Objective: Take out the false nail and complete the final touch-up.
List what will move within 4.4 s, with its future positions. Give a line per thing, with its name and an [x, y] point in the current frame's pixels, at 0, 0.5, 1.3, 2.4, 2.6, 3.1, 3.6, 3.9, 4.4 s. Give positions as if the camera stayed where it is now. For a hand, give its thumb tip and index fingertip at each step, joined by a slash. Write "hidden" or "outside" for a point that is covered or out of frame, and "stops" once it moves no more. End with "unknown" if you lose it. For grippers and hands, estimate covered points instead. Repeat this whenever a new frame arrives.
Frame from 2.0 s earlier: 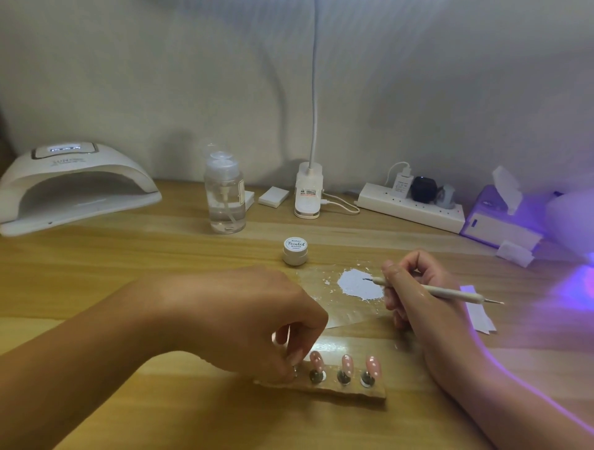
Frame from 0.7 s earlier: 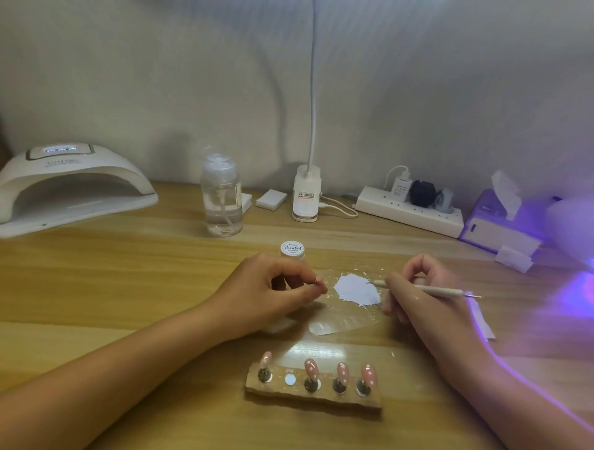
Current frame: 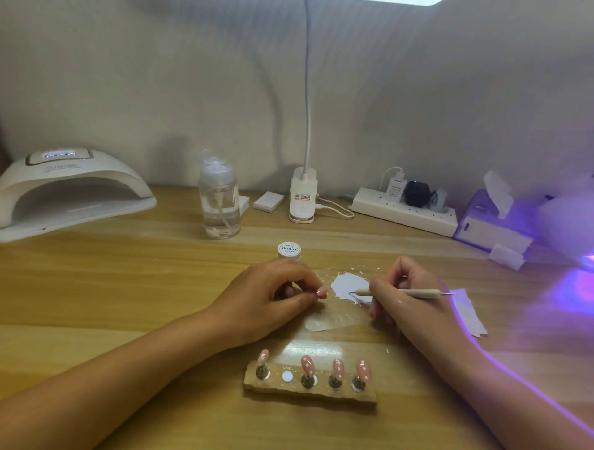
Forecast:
white double-ended dotting tool: [402, 293] [406, 292] [418, 282] [392, 300] [393, 300] [393, 300] [402, 296] [426, 271] [407, 288]
right hand: [373, 286]/[383, 293] [377, 285]/[387, 293] [381, 239]/[379, 249] [345, 276]/[357, 295] [345, 278]/[356, 296] [346, 275]/[359, 294] [357, 262]/[372, 288] [387, 241]/[393, 257] [374, 278]/[388, 288]

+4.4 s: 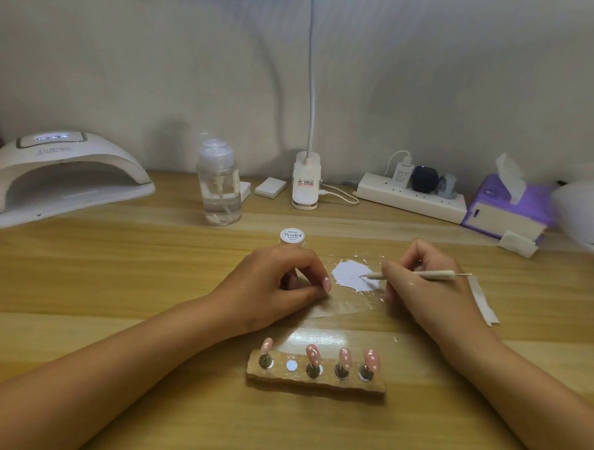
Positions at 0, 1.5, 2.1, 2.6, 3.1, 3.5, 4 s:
white double-ended dotting tool: [416, 276] [399, 292] [400, 291] [443, 268] [420, 277] [419, 278] [411, 286]
right hand: [381, 265]/[396, 276] [350, 271]/[364, 289] [351, 265]/[366, 288] [393, 238]/[409, 261] [378, 262]/[394, 279] [373, 261]/[392, 280] [351, 266]/[369, 277]

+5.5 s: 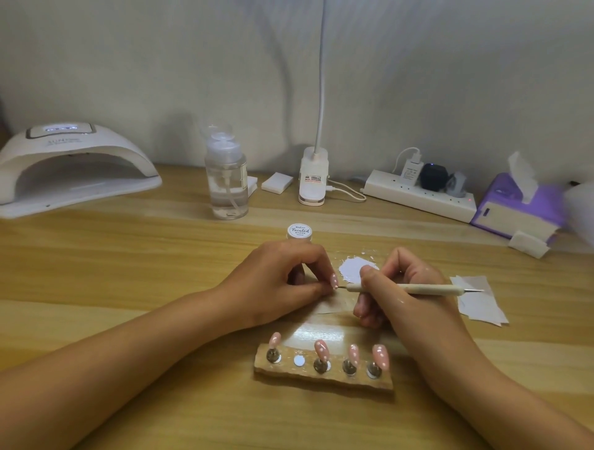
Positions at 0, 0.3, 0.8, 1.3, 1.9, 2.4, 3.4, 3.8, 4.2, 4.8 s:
white double-ended dotting tool: [410, 289] [445, 272] [430, 275] [416, 287] [412, 289] [412, 289] [410, 288] [411, 288] [412, 286] [416, 286]
right hand: [361, 271]/[376, 288] [396, 236]/[412, 260] [387, 263]/[402, 278] [363, 272]/[381, 286] [360, 275]/[377, 291] [360, 273]/[377, 290] [360, 266]/[378, 289] [359, 265]/[378, 287] [360, 260]/[378, 285] [366, 254]/[382, 281]

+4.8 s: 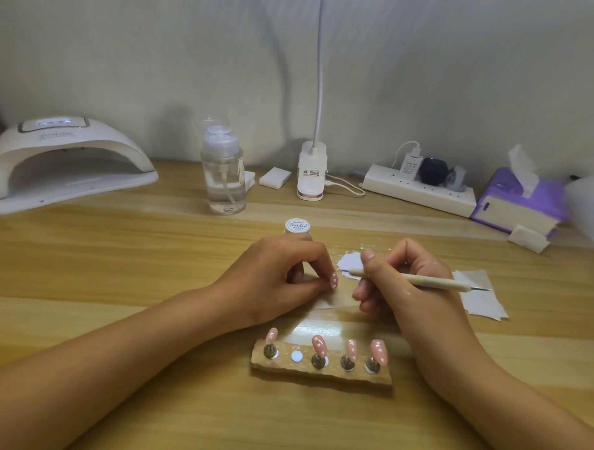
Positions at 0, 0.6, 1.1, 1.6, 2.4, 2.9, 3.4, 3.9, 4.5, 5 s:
white double-ended dotting tool: [415, 280] [423, 271] [441, 263] [411, 282] [411, 281] [413, 280] [420, 277] [428, 266] [421, 263] [423, 264]
pink false nail on metal stand: [333, 280] [331, 277] [333, 280] [333, 278] [334, 279] [334, 280] [334, 280] [330, 270] [313, 246] [295, 265]
left hand: [328, 285]/[330, 284] [327, 284]/[330, 283] [326, 284]/[331, 283] [324, 283]/[330, 283] [326, 284]/[331, 282] [326, 285]/[331, 285] [326, 284]/[329, 283] [330, 279]/[335, 275] [318, 259]/[317, 254] [298, 283]/[299, 278]
right hand: [364, 249]/[381, 275] [379, 257]/[397, 275] [394, 226]/[403, 246] [359, 267]/[378, 285] [357, 258]/[375, 281] [361, 254]/[377, 276] [370, 245]/[386, 272] [383, 237]/[396, 257] [384, 233]/[391, 256] [384, 235]/[388, 258]

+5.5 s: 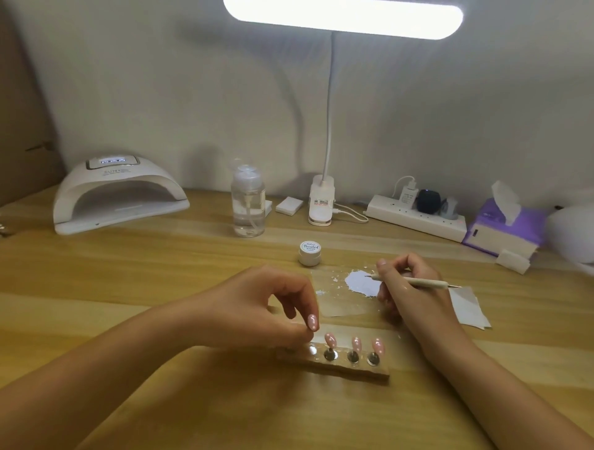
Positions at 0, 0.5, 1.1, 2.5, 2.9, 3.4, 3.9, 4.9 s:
white double-ended dotting tool: [413, 281] [388, 256] [403, 251] [405, 282] [411, 280] [418, 286] [404, 289] [426, 285]
pink false nail on metal stand: [312, 324] [309, 343] stops
small pink false nail on metal stand: [292, 336] [292, 334] [288, 326] [339, 289] stops
left hand: [315, 332]/[321, 328] [306, 359]/[313, 339] [293, 338]/[294, 330] [338, 297]/[343, 293] [338, 296]/[343, 293] [337, 296]/[341, 292] stops
right hand: [379, 258]/[382, 276] [398, 253]/[389, 242] [411, 247]/[418, 242] [389, 272]/[403, 283] [397, 268]/[409, 279] [369, 267]/[382, 279] [355, 271]/[369, 288] [383, 253]/[397, 270]

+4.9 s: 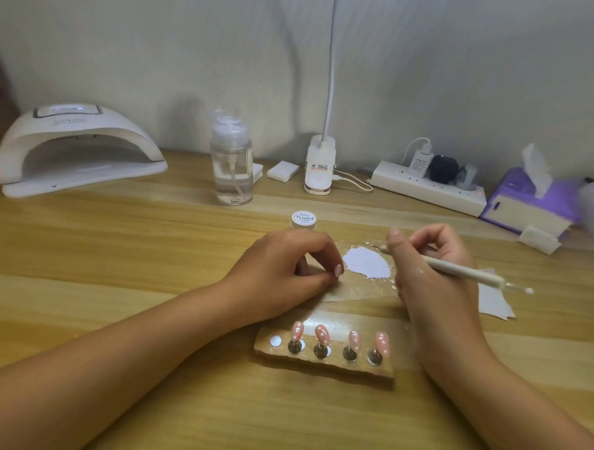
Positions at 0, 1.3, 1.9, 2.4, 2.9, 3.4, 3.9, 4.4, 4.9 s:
white double-ended dotting tool: [445, 267] [430, 270] [416, 273] [417, 274] [451, 270] [428, 248] [437, 248] [447, 273] [512, 279]
right hand: [393, 227]/[409, 248] [367, 243]/[387, 261] [360, 262]/[375, 272] [360, 262]/[376, 272] [396, 226]/[412, 251] [393, 227]/[401, 248] [406, 225]/[410, 242] [388, 220]/[392, 240] [470, 286]/[482, 279]

